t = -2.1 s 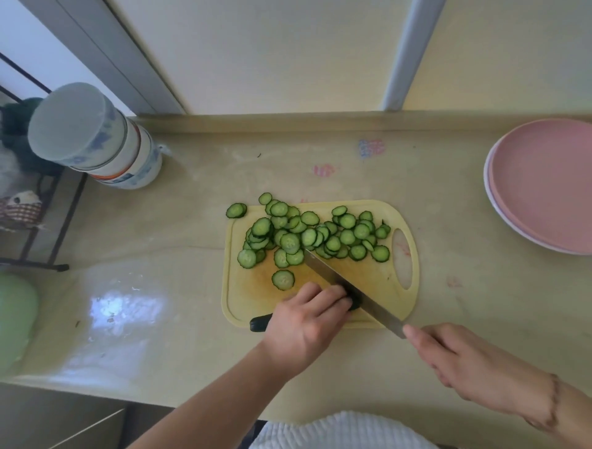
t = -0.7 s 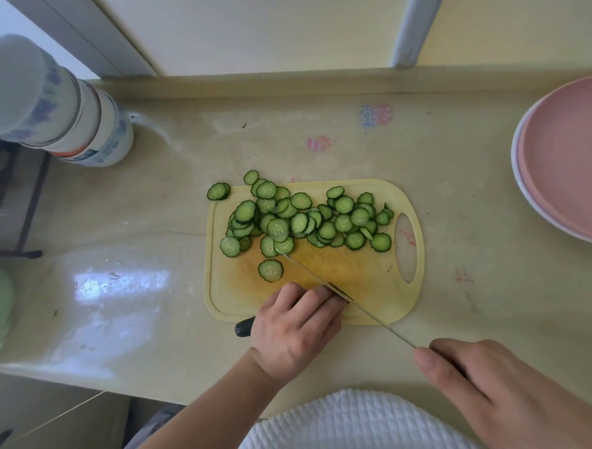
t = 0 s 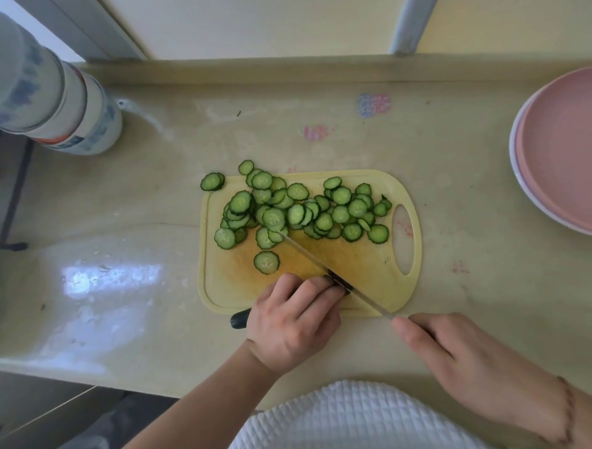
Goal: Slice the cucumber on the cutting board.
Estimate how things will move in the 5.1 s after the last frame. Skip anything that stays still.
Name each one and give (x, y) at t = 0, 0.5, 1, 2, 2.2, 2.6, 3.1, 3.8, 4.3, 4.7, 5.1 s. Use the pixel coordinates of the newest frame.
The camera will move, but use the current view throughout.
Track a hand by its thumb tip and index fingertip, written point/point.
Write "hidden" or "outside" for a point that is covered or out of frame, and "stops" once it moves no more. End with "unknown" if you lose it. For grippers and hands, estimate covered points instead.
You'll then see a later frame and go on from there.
cleaver with wooden handle: (340, 280) (344, 291) (337, 284) (335, 284) (336, 279) (338, 287) (328, 278) (339, 291) (337, 288) (330, 278) (331, 268)
right hand: (398, 318)/(443, 350) (414, 342)/(445, 365) (395, 325)/(436, 360) (389, 325)/(430, 360) (396, 327)/(441, 356) (408, 341)/(435, 364) (382, 320)/(424, 355) (406, 340)/(436, 364) (405, 338)/(433, 365) (377, 318)/(414, 358) (384, 309)/(428, 345)

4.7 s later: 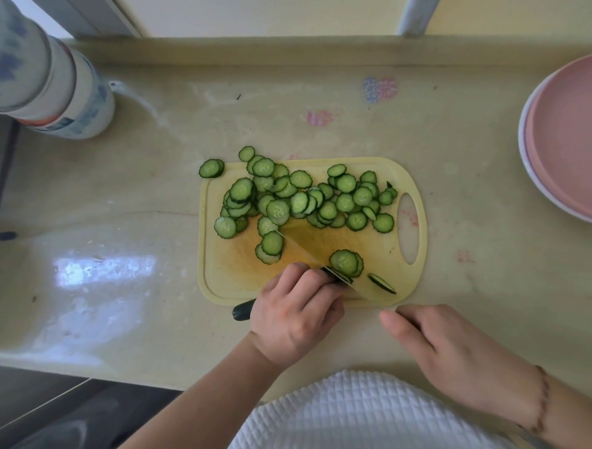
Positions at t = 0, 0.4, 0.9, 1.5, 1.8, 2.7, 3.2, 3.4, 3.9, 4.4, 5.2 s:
cleaver with wooden handle: (337, 268) (338, 258) (339, 272) (347, 285) (346, 278) (341, 260) (350, 279) (350, 282) (335, 274) (368, 271) (356, 230)
left hand: (332, 281)/(339, 279) (329, 281)/(335, 278) (328, 280)/(335, 279) (326, 281)/(331, 284) (326, 280)/(334, 278) (329, 278)/(334, 276) (328, 278)/(335, 274) (327, 279)/(333, 276) (328, 279)/(337, 277) (293, 258)/(292, 249) (316, 211)/(300, 202)
right hand: (387, 308)/(422, 349) (395, 299)/(437, 335) (412, 316)/(449, 344) (413, 326)/(439, 355) (417, 322)/(443, 352) (406, 301)/(447, 339) (422, 323)/(455, 351) (424, 323)/(458, 352) (389, 309)/(427, 345) (413, 304)/(442, 328) (395, 269)/(444, 282)

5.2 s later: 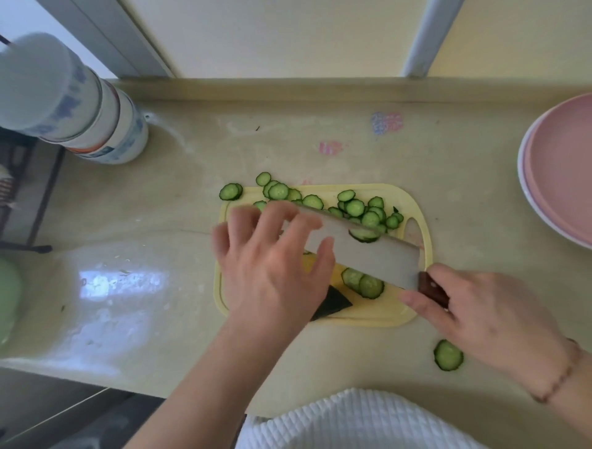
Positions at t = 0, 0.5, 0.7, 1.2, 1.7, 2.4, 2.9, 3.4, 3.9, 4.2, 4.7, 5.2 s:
cleaver with wooden handle: (364, 252) (345, 262) (366, 263) (442, 234) (454, 228) (457, 224) (416, 266) (381, 305) (383, 307) (384, 308) (362, 294) (366, 295)
small bunch of cucumber slices: (363, 282) (363, 282) (363, 282) (369, 282) (338, 237) hidden hidden hidden hidden hidden hidden hidden
left hand: (327, 234)/(312, 225) (329, 221)/(324, 209) (287, 187)/(288, 185) (383, 275)/(360, 256) (338, 231)/(338, 226) (376, 275)/(356, 257) (273, 218)/(271, 217) (326, 302)/(309, 282) (337, 298)/(341, 288) stops
right hand: (400, 290)/(448, 303) (387, 299)/(428, 298) (420, 308)/(459, 304) (480, 288)/(532, 313) (506, 280)/(557, 317) (509, 283)/(557, 324) (488, 326)/(506, 355) (445, 350)/(481, 371) (449, 352)/(483, 365) (451, 341)/(488, 358) (411, 319)/(459, 346) (440, 329)/(474, 355)

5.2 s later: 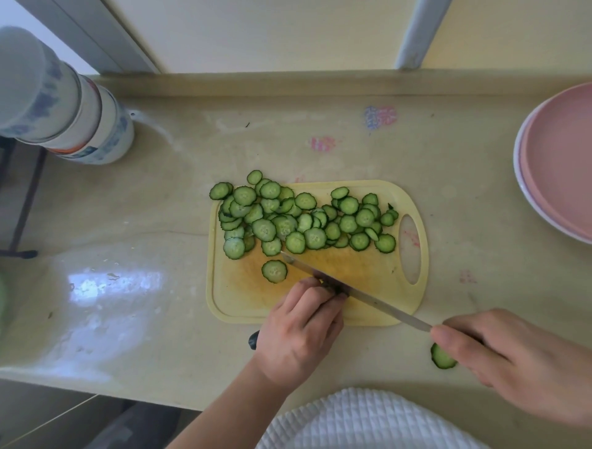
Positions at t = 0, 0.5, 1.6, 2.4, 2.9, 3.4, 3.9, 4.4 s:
cleaver with wooden handle: (361, 296) (348, 291) (347, 289) (348, 293) (331, 282) (344, 289) (335, 285) (335, 287)
right hand: (437, 332)/(472, 355) (404, 314)/(453, 341) (409, 322)/(460, 342) (419, 333)/(466, 345) (386, 313)/(433, 338) (413, 328)/(462, 344) (393, 320)/(441, 344) (401, 326)/(452, 346)

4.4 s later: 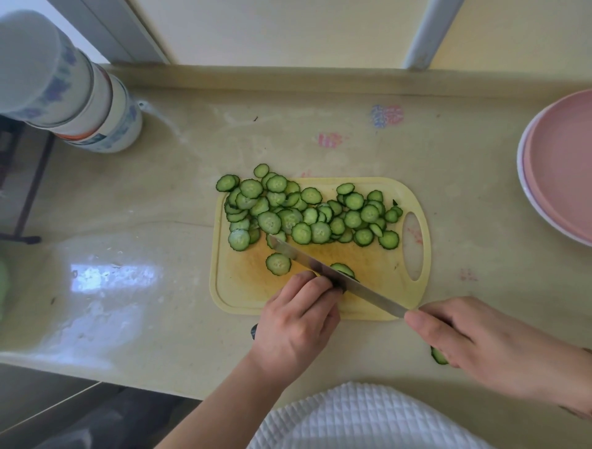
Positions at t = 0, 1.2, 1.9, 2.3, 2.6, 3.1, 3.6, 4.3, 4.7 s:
cleaver with wooden handle: (340, 279) (326, 277) (332, 278) (331, 279) (326, 276) (332, 279) (330, 276) (316, 274) (323, 276)
left hand: (329, 291)/(333, 285) (327, 292)/(333, 287) (321, 298)/(329, 289) stops
right hand: (405, 316)/(453, 339) (380, 311)/(421, 338) (394, 312)/(446, 339) (391, 313)/(441, 343) (380, 309)/(422, 336) (395, 316)/(446, 339) (388, 310)/(433, 338) (368, 305)/(408, 334) (390, 318)/(438, 341)

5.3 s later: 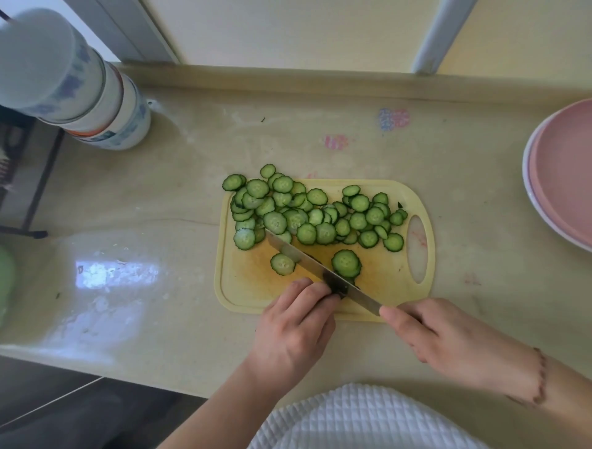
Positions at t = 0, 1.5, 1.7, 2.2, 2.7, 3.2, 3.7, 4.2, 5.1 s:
cleaver with wooden handle: (327, 275) (320, 276) (311, 274) (319, 277) (313, 278) (322, 281) (326, 280) (313, 278) (315, 278)
right hand: (381, 309)/(421, 341) (381, 313)/(430, 344) (362, 310)/(401, 340) (381, 318)/(425, 352) (364, 315)/(403, 345) (384, 323)/(428, 352) (389, 324)/(436, 351) (365, 314)/(402, 346) (377, 322)/(420, 355)

